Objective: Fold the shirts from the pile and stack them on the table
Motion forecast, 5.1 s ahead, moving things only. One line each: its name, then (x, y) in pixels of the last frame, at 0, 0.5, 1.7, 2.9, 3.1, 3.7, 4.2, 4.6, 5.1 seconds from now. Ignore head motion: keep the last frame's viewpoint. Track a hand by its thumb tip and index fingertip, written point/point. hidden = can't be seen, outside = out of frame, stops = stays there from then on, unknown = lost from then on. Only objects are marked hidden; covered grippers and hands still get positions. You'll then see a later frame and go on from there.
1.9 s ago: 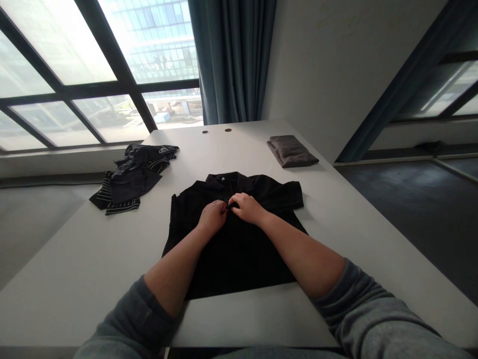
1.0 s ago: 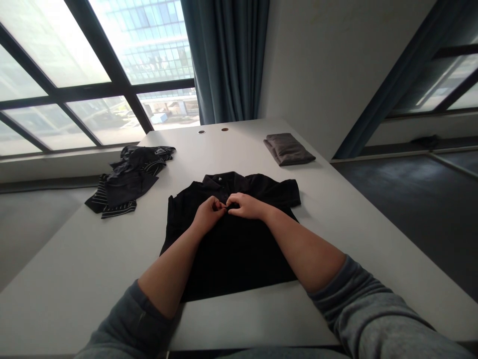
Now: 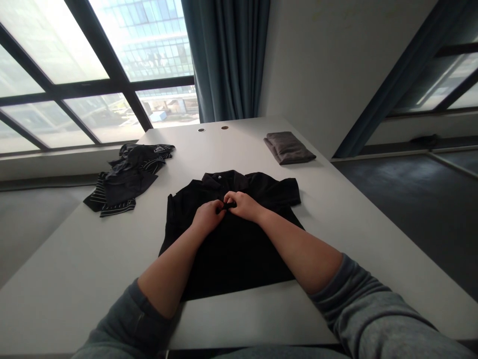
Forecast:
left hand: (223, 211)/(223, 211) (225, 212)/(224, 211) (223, 210)/(224, 208) (225, 207)/(224, 206) (225, 207)/(223, 205) (227, 207)/(225, 207) (229, 207)/(224, 208) (230, 208)/(226, 206) (229, 207)/(233, 204)
right hand: (231, 209)/(224, 203) (229, 210)/(226, 208) (227, 208)/(223, 204) (229, 206)/(227, 204) (230, 206)/(227, 204) (231, 204)/(230, 200) (230, 203)/(229, 200) (230, 203)/(229, 200) (232, 203)/(232, 196)

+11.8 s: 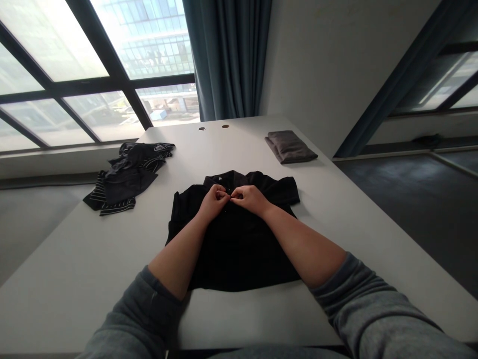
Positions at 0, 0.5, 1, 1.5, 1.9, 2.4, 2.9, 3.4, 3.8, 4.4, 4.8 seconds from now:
left hand: (230, 197)/(225, 193) (230, 196)/(223, 191) (228, 195)/(227, 193) (228, 200)/(230, 196) (227, 202)/(229, 198) (225, 194)/(227, 187) (220, 196)/(221, 190) (220, 187)/(221, 184) (224, 189)/(226, 184) (226, 191)/(227, 191) (228, 190)/(227, 190)
right hand: (232, 199)/(231, 200) (231, 198)/(231, 198) (232, 198)/(231, 198) (239, 191)/(233, 187) (241, 190)/(236, 190) (239, 191)/(236, 191) (238, 191)/(236, 192) (239, 189)/(236, 188) (236, 192)/(233, 193) (234, 196)/(228, 198) (234, 194)/(229, 194)

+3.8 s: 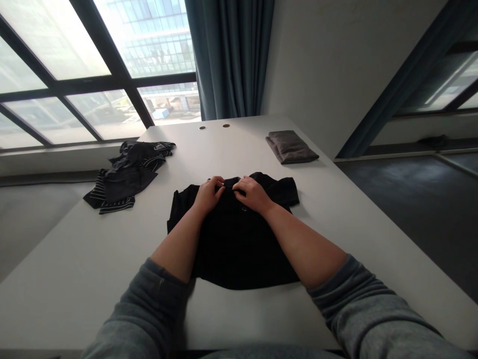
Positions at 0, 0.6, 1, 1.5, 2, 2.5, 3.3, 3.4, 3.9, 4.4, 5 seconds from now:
left hand: (223, 188)/(225, 184) (225, 191)/(226, 191) (227, 190)/(226, 190) (231, 191)/(228, 189) (229, 190)/(226, 190) (231, 191)/(228, 190) (231, 197)/(232, 193) (231, 197)/(233, 194) (214, 182)/(216, 179) (209, 187)/(205, 184) (217, 172)/(218, 161)
right hand: (235, 192)/(232, 193) (233, 196)/(226, 197) (233, 194)/(228, 194) (233, 192)/(228, 191) (234, 192)/(230, 193) (235, 192)/(232, 193) (235, 192)/(236, 191) (234, 192)/(235, 191) (246, 188)/(246, 185) (246, 187)/(250, 174) (253, 188)/(261, 179)

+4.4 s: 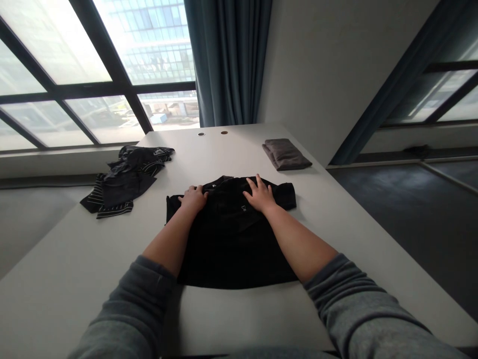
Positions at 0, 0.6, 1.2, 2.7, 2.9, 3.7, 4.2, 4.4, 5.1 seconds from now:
black polo shirt: (233, 232) (233, 226) (235, 228) (236, 232) (237, 240) stops
left hand: (207, 192)/(204, 189) (216, 178)/(216, 167) (219, 184)/(219, 176) (227, 186)/(226, 185) (227, 189)/(226, 190) (224, 192)/(227, 190) (225, 190)/(225, 190) (225, 191)/(227, 188) (229, 192)/(228, 191)
right hand: (244, 192)/(247, 179) (250, 193)/(258, 184) (233, 181)/(230, 180) (230, 184)/(226, 183) (232, 189)/(227, 187) (231, 189)/(225, 188) (229, 187)/(226, 185) (229, 187)/(226, 184) (232, 189)/(227, 188)

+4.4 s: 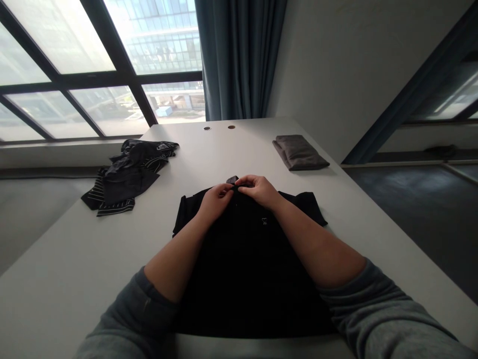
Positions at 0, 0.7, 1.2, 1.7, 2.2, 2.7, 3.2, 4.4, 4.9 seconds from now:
left hand: (232, 193)/(235, 190) (237, 194)/(236, 193) (238, 198)/(236, 196) (238, 199)/(234, 196) (238, 192)/(232, 194) (236, 193)/(231, 194) (236, 194)/(229, 195) (241, 203)/(229, 192) (239, 197)/(238, 192)

